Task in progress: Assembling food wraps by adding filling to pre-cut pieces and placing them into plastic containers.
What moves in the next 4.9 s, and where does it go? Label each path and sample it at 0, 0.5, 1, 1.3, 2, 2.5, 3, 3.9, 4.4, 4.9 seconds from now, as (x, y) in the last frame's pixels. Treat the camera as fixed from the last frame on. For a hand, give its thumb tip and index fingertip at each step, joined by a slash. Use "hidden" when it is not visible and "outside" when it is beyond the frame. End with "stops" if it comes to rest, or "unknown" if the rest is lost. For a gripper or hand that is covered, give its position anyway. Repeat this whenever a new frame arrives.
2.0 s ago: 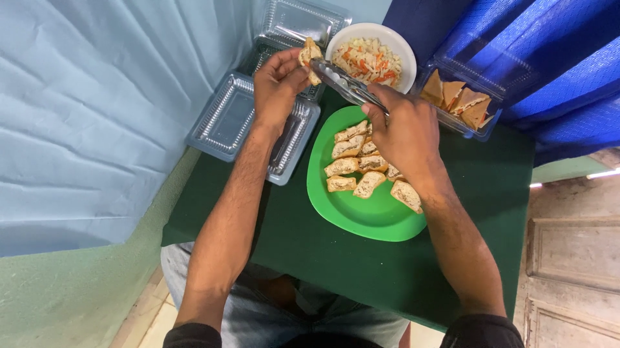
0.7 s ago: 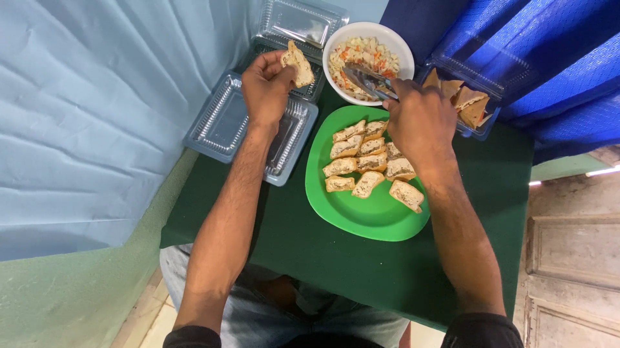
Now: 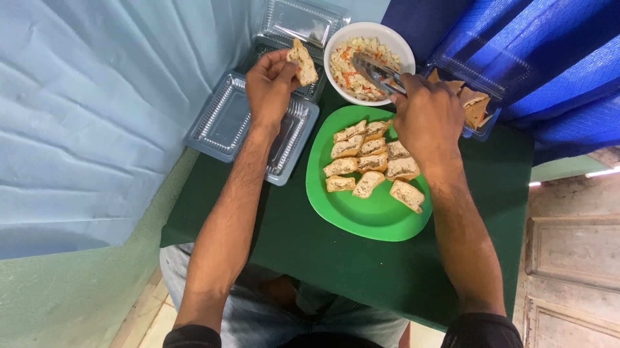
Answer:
metal tongs: (382, 75) (368, 80) (370, 75) (374, 66) (361, 79) (350, 86) (385, 70) (378, 75) (354, 82) (350, 86)
left hand: (293, 62)/(293, 53) (294, 62)/(294, 53) (295, 62)/(295, 53) (294, 62)/(293, 52) (289, 54)/(296, 55) (298, 58)/(303, 57) (304, 65)/(296, 55) (296, 56)/(295, 53) (295, 56)/(301, 54) (304, 58)/(309, 55)
right hand: (395, 99)/(405, 80) (380, 105)/(387, 75) (388, 93)/(391, 76) (388, 93)/(396, 72) (384, 100)/(385, 79) (367, 108)/(370, 86) (397, 97)/(406, 73) (394, 91)/(398, 76) (374, 104)/(375, 87) (368, 108)/(370, 91)

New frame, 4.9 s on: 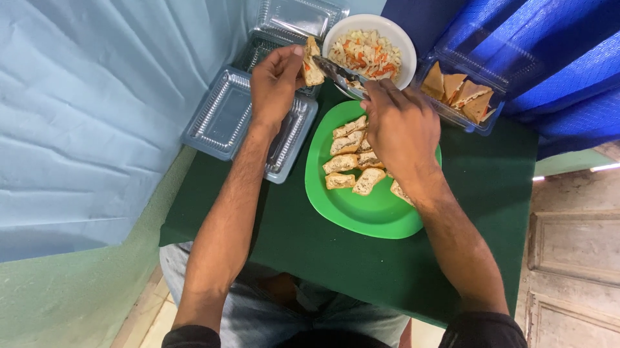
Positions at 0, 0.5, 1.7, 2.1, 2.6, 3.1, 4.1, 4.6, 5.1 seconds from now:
triangular fried tofu piece: (312, 62) (317, 63) (310, 60) (314, 61) (317, 64) (302, 55) (301, 50) (300, 46) (304, 48)
metal tongs: (349, 80) (349, 80) (351, 73) (347, 79) (347, 79) (388, 48) (383, 63) (376, 70) (368, 51)
left hand: (301, 52)/(306, 49) (306, 53)/(311, 52) (301, 54)/(302, 48) (304, 53)/(309, 48) (310, 56)/(312, 50) (290, 50)/(293, 43) (286, 45)/(286, 40) (316, 70)/(290, 38) (321, 76)/(295, 37)
right hand: (367, 103)/(369, 85) (365, 102)/(368, 88) (371, 100)/(376, 79) (366, 100)/(368, 88) (365, 101)/(367, 87) (398, 80)/(412, 51) (389, 87)/(408, 66) (382, 93)/(406, 69) (378, 86)/(394, 58)

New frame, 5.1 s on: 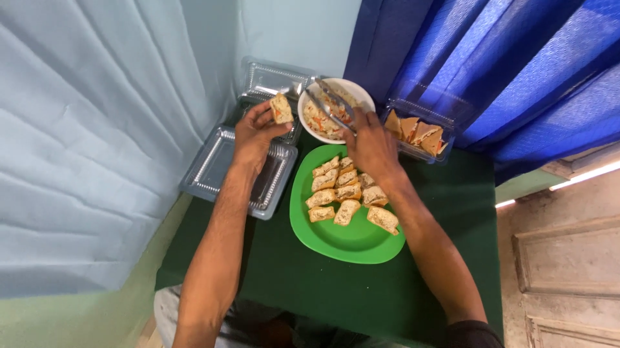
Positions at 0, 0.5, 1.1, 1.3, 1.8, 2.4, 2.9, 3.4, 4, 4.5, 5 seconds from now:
metal tongs: (333, 106) (348, 114) (346, 113) (344, 112) (344, 121) (343, 115) (340, 121) (341, 116) (320, 126) (319, 128) (323, 122)
right hand: (344, 133)/(355, 110) (365, 134)/(369, 111) (360, 130)/(362, 111) (360, 130)/(364, 112) (360, 138)/(362, 117) (358, 133)/(360, 113) (356, 139)/(361, 118) (358, 134)/(361, 117) (337, 141)/(336, 122) (333, 143)/(333, 123) (338, 139)/(338, 118)

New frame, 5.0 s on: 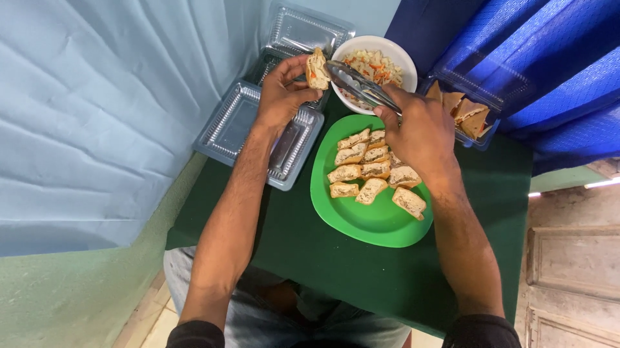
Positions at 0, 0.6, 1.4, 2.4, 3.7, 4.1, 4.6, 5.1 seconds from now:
metal tongs: (364, 88) (364, 91) (401, 77) (383, 88) (392, 74) (399, 71) (403, 72) (408, 74)
left hand: (322, 97)/(310, 60) (321, 96)/(309, 59) (318, 88)/(303, 55) (320, 88)/(306, 56) (320, 89)/(307, 59) (320, 89)/(307, 60) (320, 87)/(308, 59) (316, 77)/(306, 58)
right hand: (380, 109)/(383, 85) (379, 113)/(382, 88) (411, 106)/(427, 88) (407, 99)/(398, 71) (407, 89)/(406, 108) (412, 95)/(414, 85) (422, 102)/(432, 76) (431, 103)/(434, 90)

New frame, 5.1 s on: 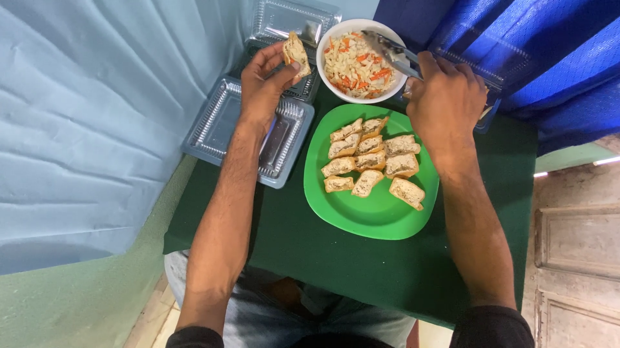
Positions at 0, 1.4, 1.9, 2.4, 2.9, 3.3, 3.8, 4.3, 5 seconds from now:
metal tongs: (396, 56) (353, 76) (344, 74) (347, 73) (350, 72) (340, 59) (346, 48) (352, 62) (350, 71)
left hand: (300, 66)/(288, 46) (282, 56)/(290, 47) (284, 60)/(292, 48) (289, 58)/(291, 46) (291, 60)/(292, 50) (288, 59)/(286, 47) (287, 58)/(285, 47) (283, 55)/(282, 45) (278, 55)/(278, 43)
right hand: (423, 85)/(425, 71) (369, 97)/(374, 73) (360, 100)/(366, 73) (363, 103)/(371, 68) (361, 103)/(374, 60) (367, 89)/(367, 59) (388, 79)/(375, 55) (361, 93)/(378, 57) (367, 91)/(370, 71)

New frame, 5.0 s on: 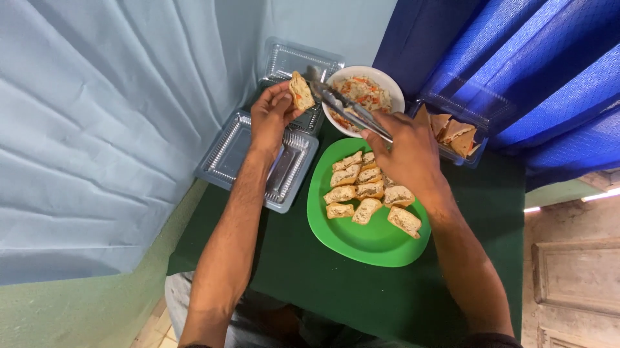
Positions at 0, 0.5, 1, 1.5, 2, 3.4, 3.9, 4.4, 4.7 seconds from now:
right hand: (367, 128)/(370, 111) (359, 135)/(362, 118) (361, 134)/(363, 116) (359, 134)/(362, 116) (360, 136)/(364, 116) (364, 138)/(365, 117) stops

